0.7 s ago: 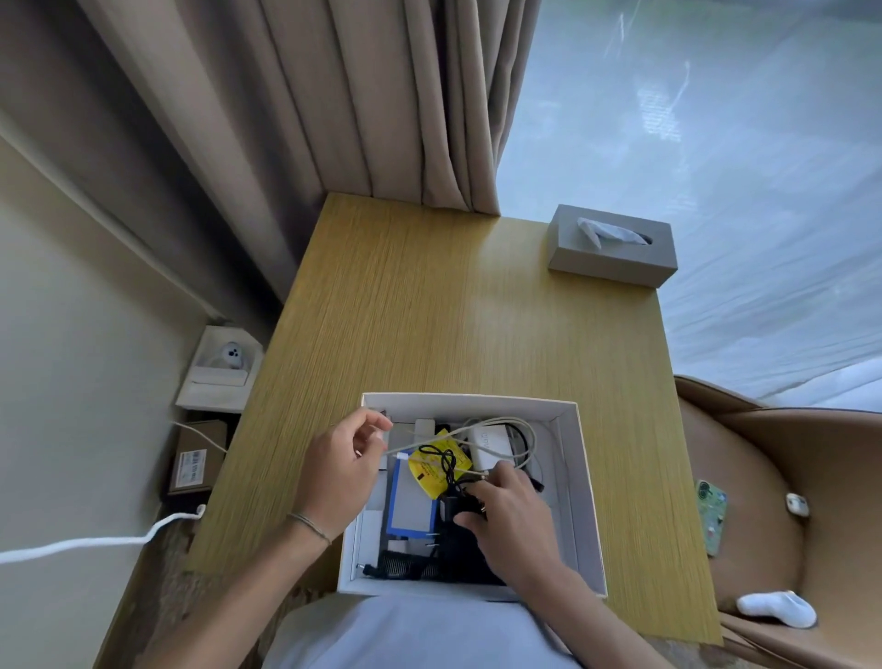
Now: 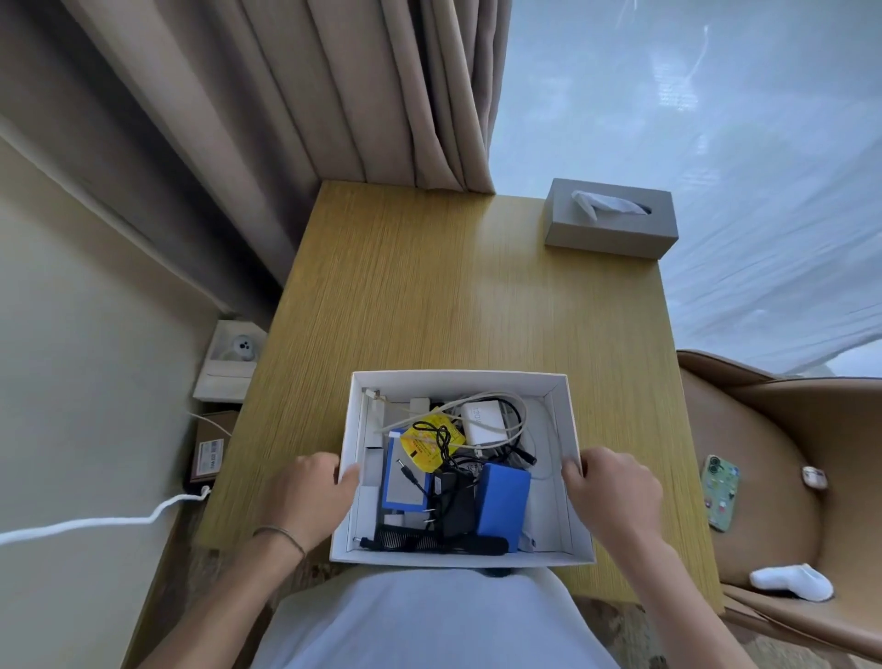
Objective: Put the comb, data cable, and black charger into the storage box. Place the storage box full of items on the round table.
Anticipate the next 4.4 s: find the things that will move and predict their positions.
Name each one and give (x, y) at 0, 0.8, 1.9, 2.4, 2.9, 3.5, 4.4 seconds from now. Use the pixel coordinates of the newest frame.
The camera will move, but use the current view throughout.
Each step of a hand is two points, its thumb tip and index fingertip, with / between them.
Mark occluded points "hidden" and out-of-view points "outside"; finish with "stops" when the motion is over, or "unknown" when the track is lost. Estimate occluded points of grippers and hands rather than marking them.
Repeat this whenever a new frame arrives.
white storage box with cables and chargers: (460, 469) (473, 461) outside hidden hidden hidden hidden
left hand: (356, 464)/(328, 494) (359, 415)/(330, 439) outside unknown
right hand: (571, 459)/(592, 494) (600, 496)/(605, 545) outside unknown

